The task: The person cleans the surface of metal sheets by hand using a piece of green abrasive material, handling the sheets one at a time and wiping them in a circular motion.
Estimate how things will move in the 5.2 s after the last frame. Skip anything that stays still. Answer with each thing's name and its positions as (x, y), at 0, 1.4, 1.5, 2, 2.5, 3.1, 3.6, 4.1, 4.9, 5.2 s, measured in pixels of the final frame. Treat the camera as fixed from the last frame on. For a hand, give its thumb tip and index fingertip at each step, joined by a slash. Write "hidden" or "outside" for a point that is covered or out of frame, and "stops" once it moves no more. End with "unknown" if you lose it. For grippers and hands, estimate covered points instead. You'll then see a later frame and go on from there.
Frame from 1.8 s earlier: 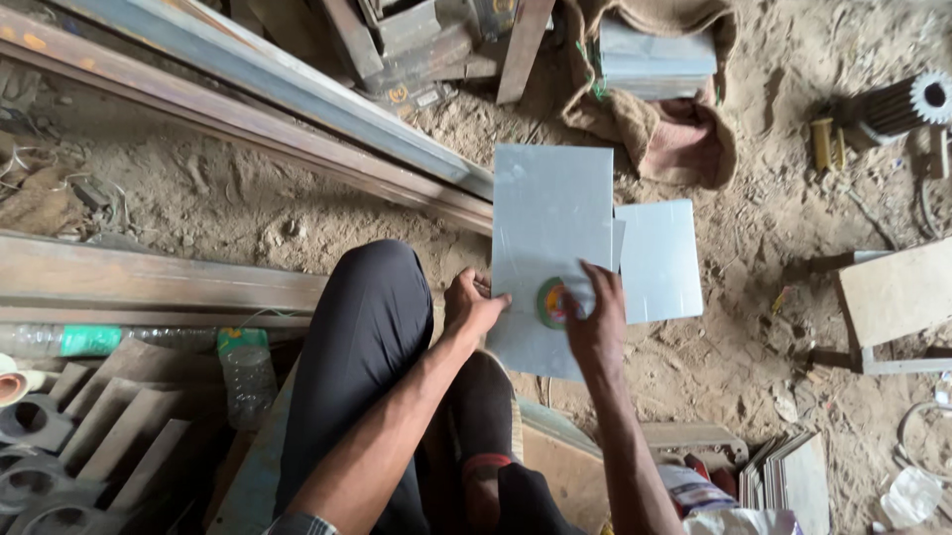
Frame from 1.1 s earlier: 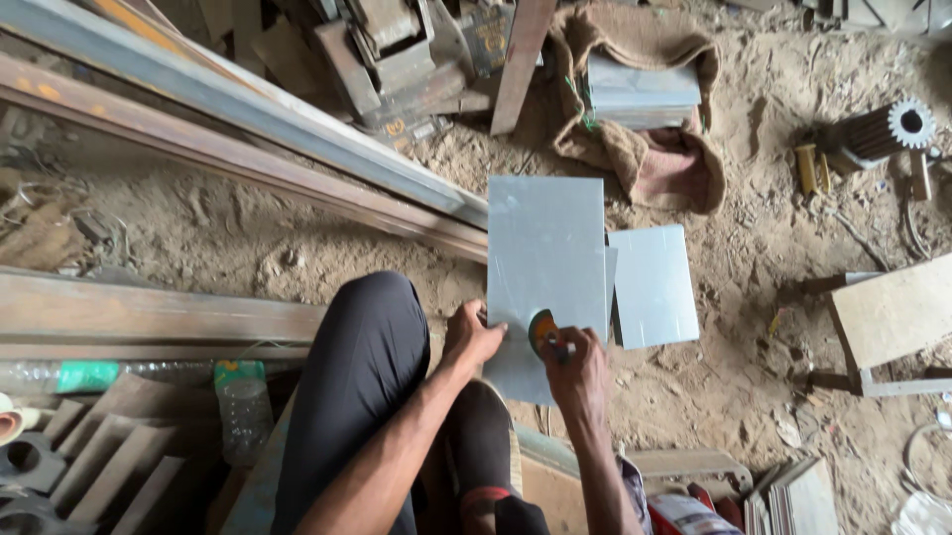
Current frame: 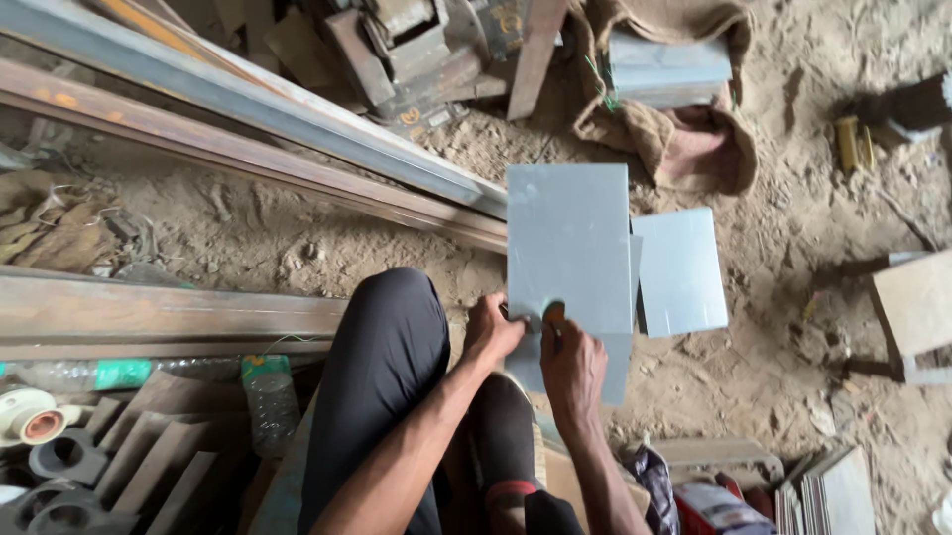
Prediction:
green abrasive disc: (553, 321) (559, 321) (555, 300) (557, 304) (555, 312) (550, 313) (568, 297) (631, 330) (600, 348) (584, 346)
large grey metal sheet: (568, 248) (578, 259) (574, 258) (575, 255) (572, 262) (564, 248) (567, 248) (564, 228) (587, 327) (587, 324)
small square metal piece: (521, 318) (526, 322) (523, 322) (524, 320) (520, 327) (515, 314) (517, 314) (508, 296) (509, 316) (505, 310)
left hand: (524, 321)/(501, 301) (534, 323)/(508, 301) (534, 321)/(507, 298) (530, 322)/(505, 297) (529, 325)/(509, 307) (523, 316)/(498, 292) (524, 316)/(504, 299) (513, 295)/(502, 275) (513, 319)/(518, 295) (511, 317)/(504, 293)
right hand: (549, 324)/(554, 331) (557, 322)/(559, 333) (554, 311)/(557, 326) (553, 315)/(555, 324) (551, 318)/(554, 325) (547, 315)/(550, 324) (564, 302)/(566, 305) (620, 330)/(627, 329) (590, 350)/(595, 353) (577, 350)/(582, 353)

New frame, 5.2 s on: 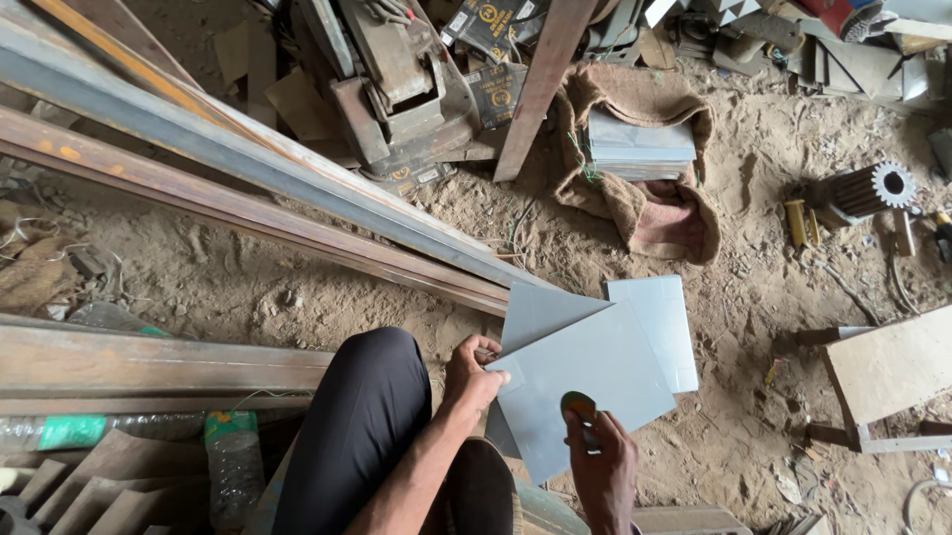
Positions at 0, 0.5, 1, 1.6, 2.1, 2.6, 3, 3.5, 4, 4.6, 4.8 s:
green abrasive disc: (579, 412) (558, 385) (532, 366) (529, 370) (524, 368) (524, 368) (528, 368) (522, 360) (517, 353) (657, 375) (679, 396)
small square metal piece: (498, 372) (497, 364) (499, 362) (503, 361) (499, 362) (503, 369) (505, 363) (503, 369) (501, 363) (496, 355) (492, 340)
left hand: (504, 380)/(497, 354) (505, 365)/(499, 347) (503, 365)/(498, 350) (499, 367)/(494, 350) (498, 370)/(492, 352) (503, 374)/(497, 359) (500, 373)/(496, 356) (503, 374)/(497, 358) (502, 369)/(497, 354) (502, 358)/(491, 362) (494, 340)/(484, 354)
right hand: (572, 416)/(577, 419) (555, 396)/(561, 398) (534, 380)/(536, 374) (529, 378)/(526, 368) (525, 379)/(525, 372) (525, 377)/(524, 371) (528, 379)/(529, 374) (525, 371)/(523, 362) (523, 367)/(521, 355) (636, 383)/(644, 381) (663, 403)/(672, 407)

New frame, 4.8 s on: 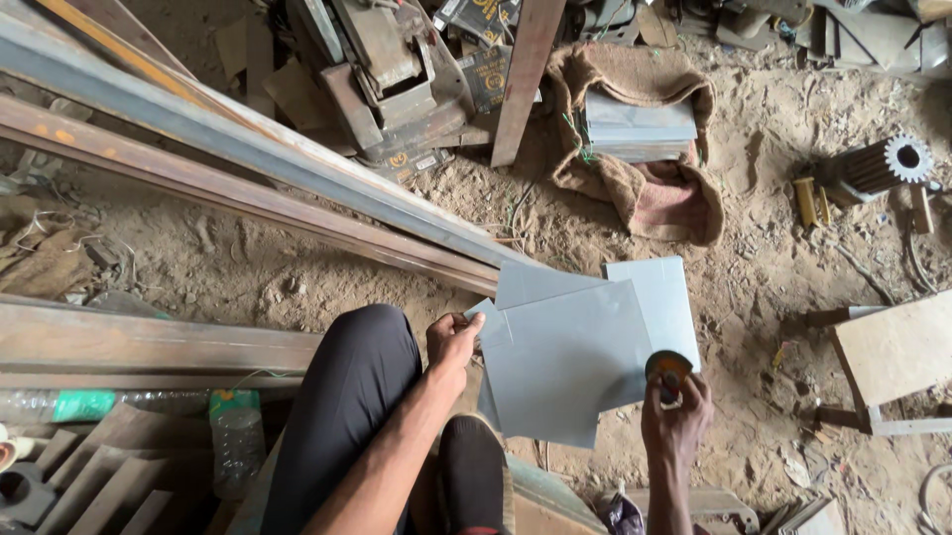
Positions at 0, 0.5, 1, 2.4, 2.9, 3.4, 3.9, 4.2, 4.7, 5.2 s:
green abrasive disc: (668, 373) (667, 405) (550, 442) (539, 440) (541, 438) (540, 439) (539, 439) (540, 437) (546, 421) (541, 420)
large grey metal sheet: (567, 358) (566, 362) (555, 367) (548, 370) (548, 369) (546, 371) (545, 371) (549, 369) (566, 352) (558, 355)
small square metal piece: (482, 317) (473, 324) (473, 347) (482, 349) (480, 347) (484, 354) (486, 356) (490, 355) (477, 332) (475, 336)
left hand: (483, 316)/(474, 330) (466, 322)/(465, 305) (475, 364)/(480, 331) (505, 354)/(490, 338) (497, 358)/(487, 341) (495, 356)/(490, 342) (494, 355)/(491, 343) (499, 354)/(496, 342) (492, 333)/(489, 328) (495, 341)/(486, 334)
right hand: (652, 379)/(662, 384) (646, 407)/(675, 410) (543, 445)/(569, 439) (529, 444)/(561, 431) (530, 444)/(562, 433) (529, 444)/(561, 433) (529, 445)/(562, 432) (532, 443)/(567, 430) (536, 429)/(567, 412) (535, 436)/(564, 408)

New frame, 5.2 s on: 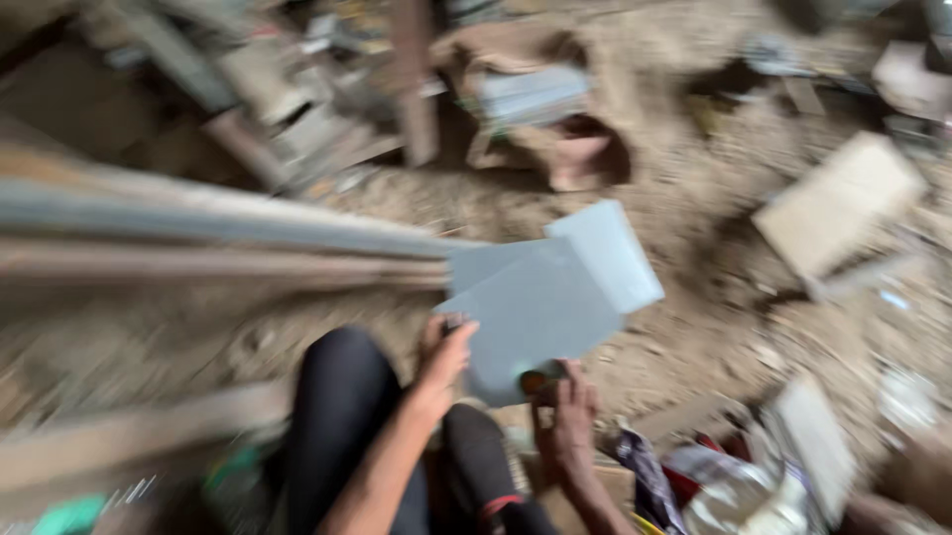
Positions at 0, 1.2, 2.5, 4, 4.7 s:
green abrasive disc: (538, 383) (536, 370) (526, 329) (516, 318) (512, 322)
large grey metal sheet: (533, 317) (518, 306) (514, 290) (499, 285) (504, 283)
small square metal piece: (454, 325) (441, 327) (442, 340) (442, 345) (454, 342)
left hand: (474, 325)/(464, 321) (463, 330)/(454, 325) (442, 344)/(429, 331) (440, 351)/(429, 338) (451, 347)/(437, 336)
right hand: (537, 400)/(556, 365) (520, 372)/(519, 362) (531, 337)/(540, 305) (523, 328)/(526, 301) (519, 332)/(520, 302)

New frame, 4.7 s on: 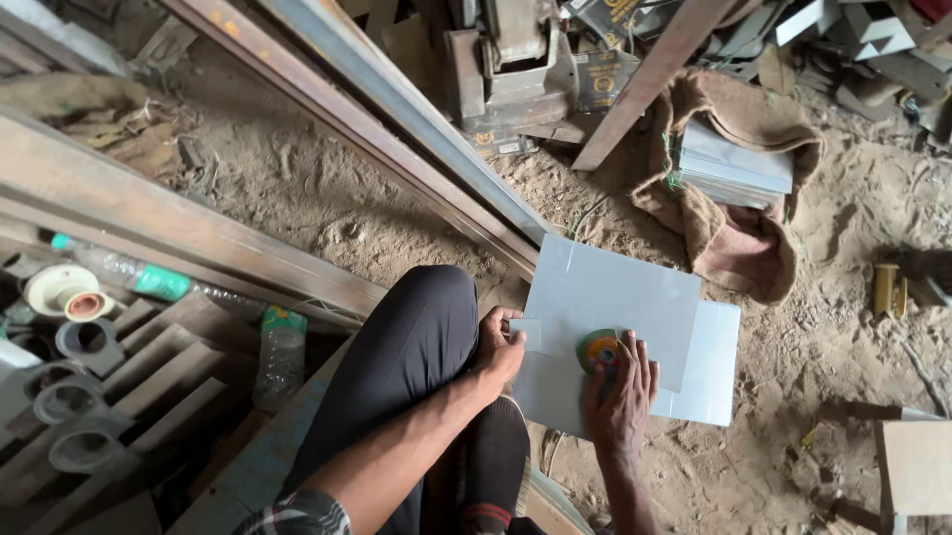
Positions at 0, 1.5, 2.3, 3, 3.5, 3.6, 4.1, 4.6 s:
green abrasive disc: (601, 352) (604, 356) (599, 354) (603, 347) (607, 344) (606, 343) (618, 338) (617, 338)
large grey metal sheet: (610, 314) (608, 315) (609, 314) (611, 307) (616, 308) (617, 308) (627, 305) (628, 302)
small square metal piece: (525, 334) (524, 333) (527, 334) (523, 332) (529, 335) (530, 335) (539, 326) (546, 327)
right hand: (601, 365)/(620, 340) (602, 369)/(631, 341) (597, 366)/(621, 342) (604, 359)/(623, 339) (610, 356)/(629, 333) (610, 357)/(636, 331) (619, 353)/(637, 330) (620, 354)/(637, 330)

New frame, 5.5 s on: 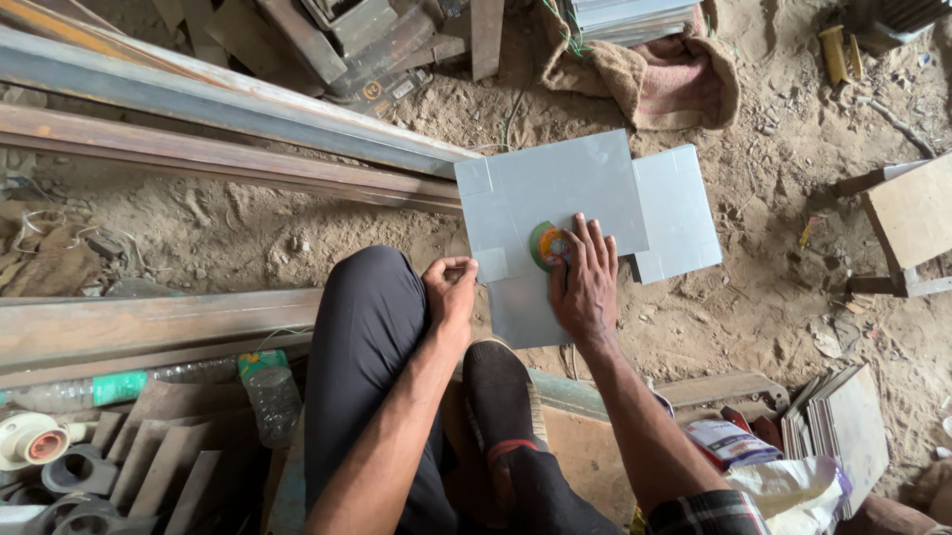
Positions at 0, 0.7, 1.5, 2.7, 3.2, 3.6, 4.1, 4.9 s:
green abrasive disc: (552, 247) (551, 247) (555, 247) (521, 240) (524, 260) (520, 259) (493, 262) (515, 264)
large grey metal sheet: (552, 204) (551, 205) (553, 207) (528, 206) (523, 202) (528, 200) (495, 207) (510, 220)
small square metal piece: (491, 265) (491, 264) (493, 265) (475, 268) (473, 265) (476, 263) (442, 270) (460, 279)
left hand: (475, 264)/(471, 264) (478, 270)/(473, 266) (498, 269)/(481, 263) (485, 272)/(466, 275) (483, 269)/(462, 269) (485, 265)/(465, 264) (495, 293)/(475, 289) (468, 282)/(450, 282)
right hand: (562, 262)/(568, 230) (562, 262)/(567, 231) (560, 266)/(575, 235) (523, 256)/(528, 257) (527, 272)/(531, 274) (519, 270)/(529, 270) (492, 278)/(502, 273) (514, 280)/(516, 291)

